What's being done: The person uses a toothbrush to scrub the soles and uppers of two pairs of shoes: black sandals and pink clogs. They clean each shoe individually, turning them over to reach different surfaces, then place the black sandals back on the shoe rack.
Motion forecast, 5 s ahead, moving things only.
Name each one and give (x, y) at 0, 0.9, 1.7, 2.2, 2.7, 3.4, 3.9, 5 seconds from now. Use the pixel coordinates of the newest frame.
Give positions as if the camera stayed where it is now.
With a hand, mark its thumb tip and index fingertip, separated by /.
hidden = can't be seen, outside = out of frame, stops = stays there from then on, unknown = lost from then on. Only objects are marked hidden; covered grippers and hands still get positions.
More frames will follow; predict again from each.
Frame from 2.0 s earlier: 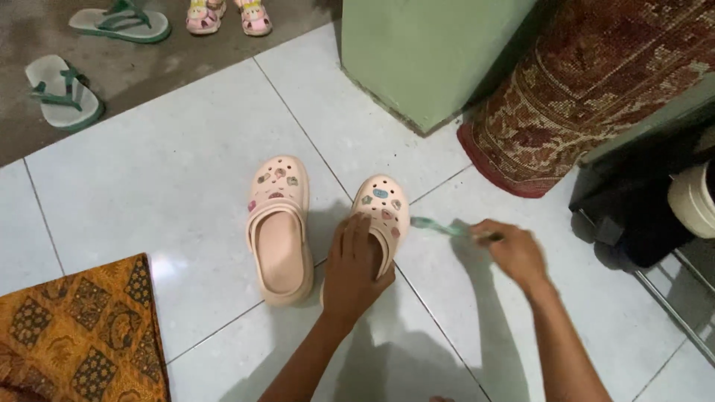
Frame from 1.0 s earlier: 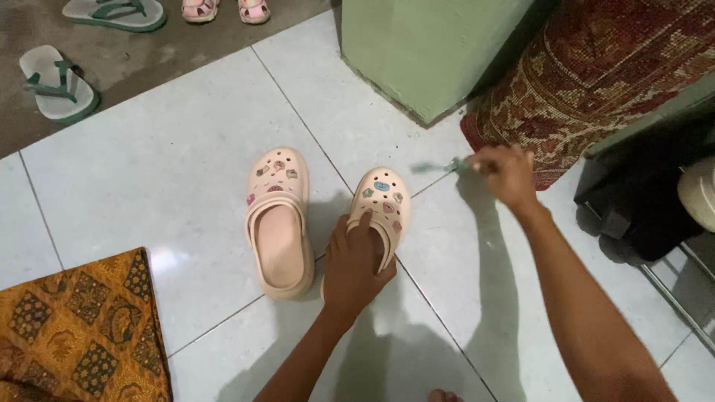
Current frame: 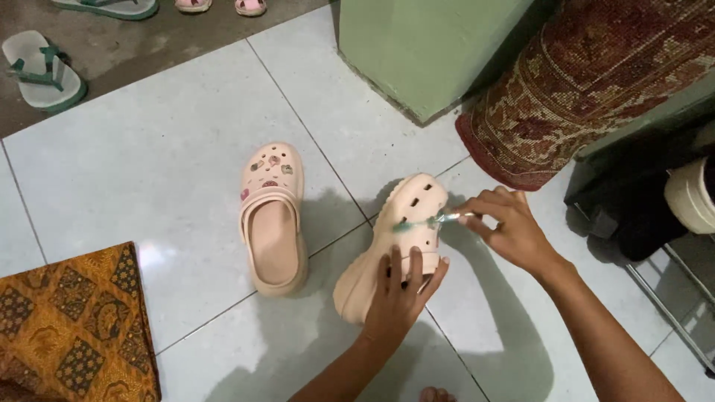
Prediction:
pink clog with charms: (391, 242) (384, 238) (379, 225) (375, 225) (377, 222) (376, 220) (374, 221) (379, 194)
green toothbrush: (433, 221) (457, 227) (443, 233) (470, 240) (408, 224) (443, 178) (449, 230) (447, 162)
left hand: (416, 279)/(442, 258) (402, 273)/(435, 257) (394, 264)/(397, 236) (396, 273)/(387, 243) (396, 267)/(396, 245) (395, 270)/(395, 243) (395, 273)/(383, 232) (378, 197)/(326, 166)
right hand: (475, 212)/(465, 206) (474, 235)/(471, 221) (470, 242)/(466, 231) (488, 249)/(485, 239) (453, 223)/(442, 213) (464, 192)/(454, 185) (465, 245)/(465, 235) (468, 183)/(466, 171)

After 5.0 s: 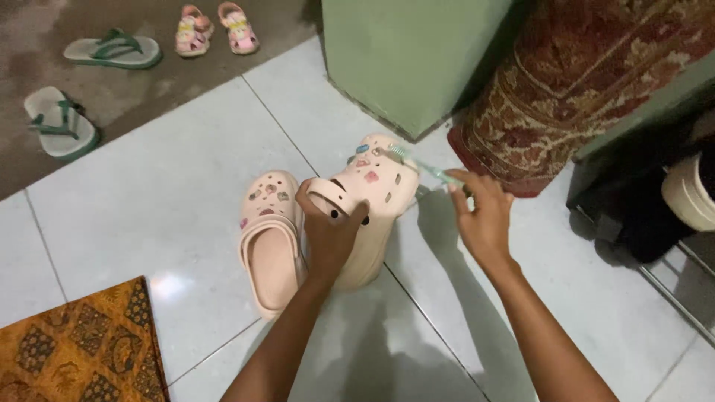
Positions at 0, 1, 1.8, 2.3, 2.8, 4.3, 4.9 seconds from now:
pink clog with charms: (366, 205) (344, 201) (342, 195) (356, 194) (350, 199) (344, 181) (341, 203)
green toothbrush: (430, 170) (398, 196) (395, 178) (435, 144) (387, 194) (386, 256) (386, 256)
left hand: (364, 208)/(314, 183) (319, 187)/(307, 177) (314, 180)/(332, 159) (316, 190)/(362, 180) (310, 188)/(357, 180) (292, 188)/(340, 169) (287, 145)/(292, 125)
right hand: (452, 189)/(449, 176) (433, 192)/(430, 198) (438, 177)/(424, 170) (444, 172)/(422, 187) (422, 192)/(414, 188) (390, 186)/(388, 159) (355, 231)/(376, 185)

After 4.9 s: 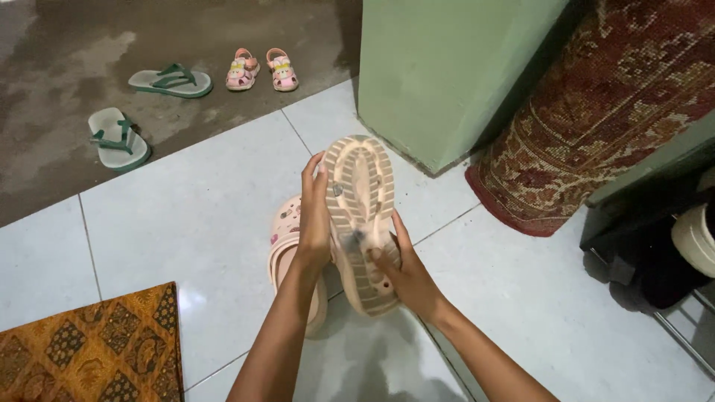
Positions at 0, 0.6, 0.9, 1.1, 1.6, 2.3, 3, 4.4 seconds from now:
pink clog with charms: (363, 226) (362, 249) (362, 250) (362, 251) (367, 250) (359, 250) stops
left hand: (322, 171)/(325, 154) (342, 204)/(338, 183) (347, 204)/(342, 184) (347, 203)/(343, 183) (346, 205)/(348, 183) (326, 209)/(340, 192) (320, 210)/(334, 191) (328, 212)/(334, 195)
right hand: (375, 252)/(395, 211) (360, 238)/(353, 216) (364, 233)/(359, 214) (365, 235)/(363, 214) (408, 228)/(408, 231) (392, 246)/(380, 220) (382, 244)/(376, 224) (393, 233)/(386, 226)

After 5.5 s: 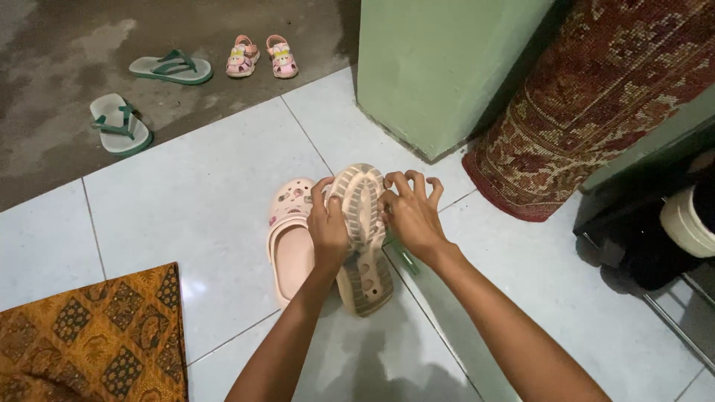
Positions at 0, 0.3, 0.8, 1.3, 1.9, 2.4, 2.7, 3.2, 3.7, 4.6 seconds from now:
right hand: (385, 218)/(383, 208) (395, 208)/(400, 191) (388, 163)/(388, 151) (379, 259)/(375, 226) (375, 243)/(375, 221) (374, 241)/(374, 221) (374, 240)/(375, 221) (373, 242)/(370, 225) (372, 244)/(375, 227) (373, 244)/(367, 225)

